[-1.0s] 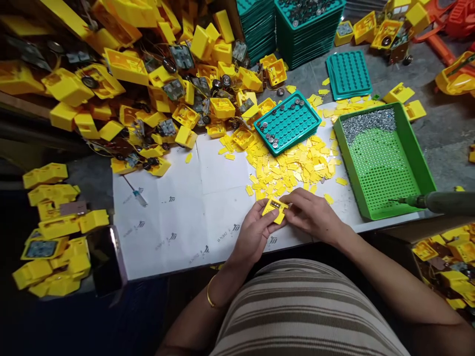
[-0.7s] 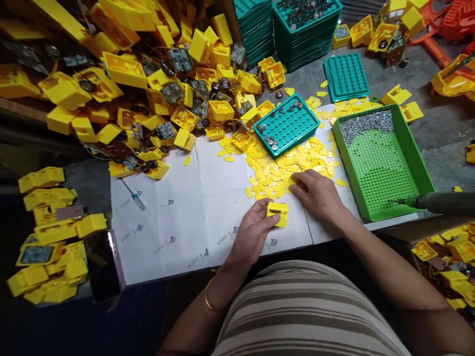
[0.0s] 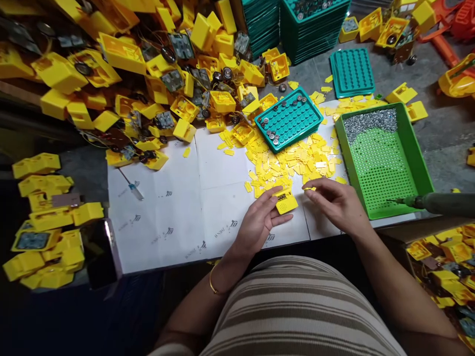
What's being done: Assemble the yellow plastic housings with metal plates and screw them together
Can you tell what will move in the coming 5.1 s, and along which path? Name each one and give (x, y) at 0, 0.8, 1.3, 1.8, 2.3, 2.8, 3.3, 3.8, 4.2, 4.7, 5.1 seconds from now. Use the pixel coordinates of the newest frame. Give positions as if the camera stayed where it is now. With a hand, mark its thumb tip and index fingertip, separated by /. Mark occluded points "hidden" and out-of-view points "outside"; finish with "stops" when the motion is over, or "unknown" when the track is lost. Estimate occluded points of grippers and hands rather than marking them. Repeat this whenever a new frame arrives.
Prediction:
yellow plastic housing: (286, 202) (293, 203) (290, 208) (326, 209) (340, 195) (336, 196) (341, 201) (342, 202) stops
flat yellow battery cover: (310, 188) (296, 200) (291, 204) (330, 208) (344, 195) (340, 195) (346, 200) (346, 201) stops
dark grey electric screwdriver: (445, 204) (445, 204) (445, 204) outside outside outside outside outside outside outside outside
left hand: (277, 197)/(283, 190) (285, 198)/(290, 192) (295, 204)/(292, 197) (325, 205)/(323, 201) (344, 191)/(342, 188) (335, 191)/(335, 188) (344, 197)/(342, 195) (353, 199)/(344, 194) (354, 198)/(345, 196) stops
right hand: (307, 192)/(304, 190) (303, 202)/(298, 202) (294, 202)/(289, 203) (469, 208)/outside (467, 150)/(454, 135) (463, 134)/(457, 127) unknown

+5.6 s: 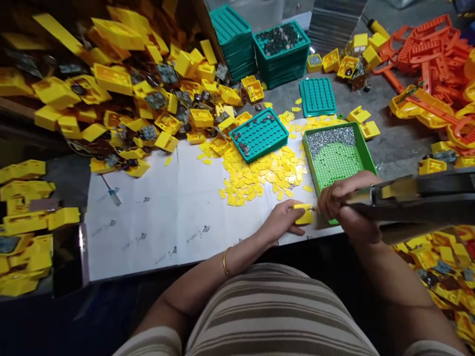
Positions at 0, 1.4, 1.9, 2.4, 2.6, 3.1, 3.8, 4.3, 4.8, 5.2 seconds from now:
yellow plastic housing: (303, 214) (182, 290) hidden hidden hidden hidden hidden hidden hidden hidden
flat yellow battery cover: (307, 213) (185, 288) hidden hidden hidden hidden hidden hidden hidden hidden
dark grey electric screwdriver: (408, 201) (367, 210) stops
yellow plastic housing: (166, 142) (166, 142) (166, 142) (179, 163) (181, 199) (213, 231) (226, 228) (230, 227) (237, 224) (240, 226)
small circuit board plate: hidden hidden hidden hidden (181, 185) (209, 205) (240, 227) (244, 226) (254, 214) (255, 217)
left hand: (313, 209)/(309, 211) (187, 278)/(193, 279) (161, 207)/(161, 209) (171, 166)/(174, 168) (164, 208)/(180, 199) (197, 242)/(217, 230) (235, 241)/(235, 222) (233, 227)/(235, 226) (240, 235)/(236, 212) (245, 243)/(241, 218)

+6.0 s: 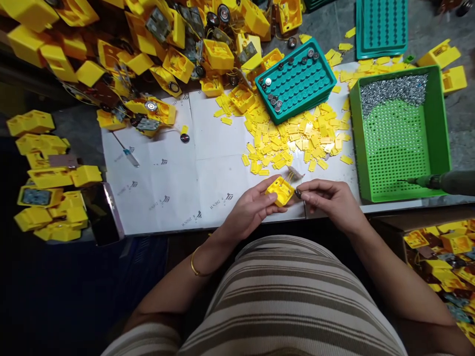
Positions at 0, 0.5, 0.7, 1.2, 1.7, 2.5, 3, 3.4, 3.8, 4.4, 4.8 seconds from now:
yellow plastic housing: (281, 191) (283, 192) (283, 193) (281, 194) (283, 206) (284, 211) (278, 193) (282, 195) (281, 199) (286, 205) (286, 204)
small circuit board plate: (295, 174) (284, 169) (285, 174) (284, 177) (292, 183) (299, 182) (293, 194) (289, 205) (284, 215) (285, 211) (284, 205)
small round black speaker: (298, 193) (288, 196) (287, 197) (285, 199) hidden hidden (282, 197) (286, 198) (286, 203) hidden hidden
left hand: (278, 194)/(281, 179) (290, 206)/(279, 180) (291, 206)/(283, 177) (289, 206)/(279, 186) (296, 215)/(291, 200) (293, 201)/(295, 208) (278, 195)/(285, 182) (281, 199)/(288, 182) (284, 211)/(290, 189) (290, 213)/(295, 193) (292, 208)/(297, 194)
right hand: (298, 196)/(295, 191) (293, 201)/(288, 194) (292, 201)/(287, 198) (293, 205)/(286, 205) (294, 175)/(287, 183) (289, 186)/(294, 185) (291, 202)/(285, 199) (298, 210)/(287, 207) (301, 224)/(285, 211) (298, 214)/(289, 210) (298, 209)/(289, 207)

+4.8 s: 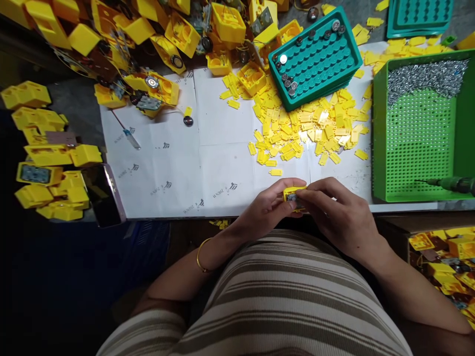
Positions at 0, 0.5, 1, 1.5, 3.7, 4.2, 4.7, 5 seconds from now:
dark grey electric screwdriver: (462, 185) (462, 185) (462, 185) hidden outside outside outside outside
yellow plastic housing: (295, 198) (293, 195) (316, 181) (354, 183) hidden (337, 180) (317, 180) (300, 182)
small circuit board plate: (292, 199) (293, 196) (316, 181) (354, 183) hidden (335, 184) hidden hidden
left hand: (302, 203)/(307, 188) (299, 193)/(306, 179) (321, 180)/(320, 169) (365, 185)/(356, 175) unknown
right hand: (307, 204)/(298, 201) (306, 195)/(292, 187) (474, 193)/(468, 165) outside outside/(451, 198) outside unknown

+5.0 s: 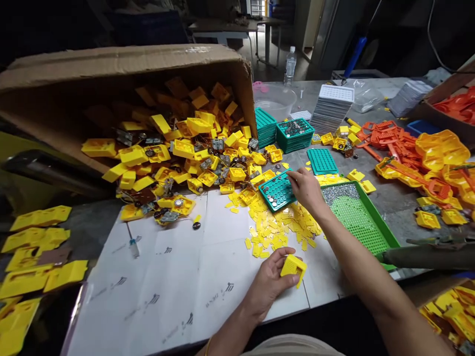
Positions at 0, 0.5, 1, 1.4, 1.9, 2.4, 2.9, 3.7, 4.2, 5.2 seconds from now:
yellow plastic housing: (293, 269) (285, 263) (283, 263) (280, 261) (276, 254) (273, 243) (277, 243) (273, 244) (270, 242) (277, 248)
left hand: (303, 278)/(295, 253) (293, 272)/(287, 249) (292, 270)/(284, 248) (288, 267)/(281, 247) (283, 256)/(276, 240) (277, 240)/(274, 231) (280, 241)/(277, 231) (275, 241)/(273, 232) (271, 239)/(270, 230) (282, 249)/(280, 237)
right hand: (290, 177)/(286, 176) (288, 180)/(287, 184) (294, 184)/(288, 187) (280, 177)/(278, 174) (284, 182)/(281, 181) (284, 243)/(282, 242) (288, 239)/(284, 239) (276, 203)/(272, 202) (281, 198)/(278, 199) (284, 249)/(286, 250)

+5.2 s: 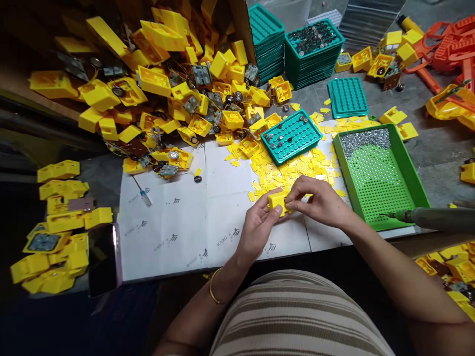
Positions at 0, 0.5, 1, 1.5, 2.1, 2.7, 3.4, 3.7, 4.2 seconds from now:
yellow plastic housing: (278, 203) (276, 197) (280, 195) (282, 197) (278, 208) (287, 213) (296, 208) (300, 207) (295, 211)
silver button battery: (284, 201) (279, 191) (280, 189) (282, 192) (277, 203) (285, 208) (293, 204) hidden hidden
flat yellow battery cover: hidden hidden hidden hidden hidden hidden (310, 200) (302, 203) (295, 206)
left hand: (284, 204)/(283, 191) (275, 196)/(281, 188) (277, 197)/(274, 182) (280, 201)/(275, 188) (281, 212)/(273, 197) (292, 212)/(286, 202) (292, 205)/(294, 196) (294, 204)/(297, 197) (298, 204)/(298, 200)
right hand: (287, 204)/(288, 205) (286, 194)/(283, 185) (287, 201)/(286, 193) (288, 202)/(284, 196) (303, 187)/(299, 183) (298, 178)/(297, 179) (310, 202)/(311, 199) (307, 206)/(305, 202) (308, 212)/(298, 207)

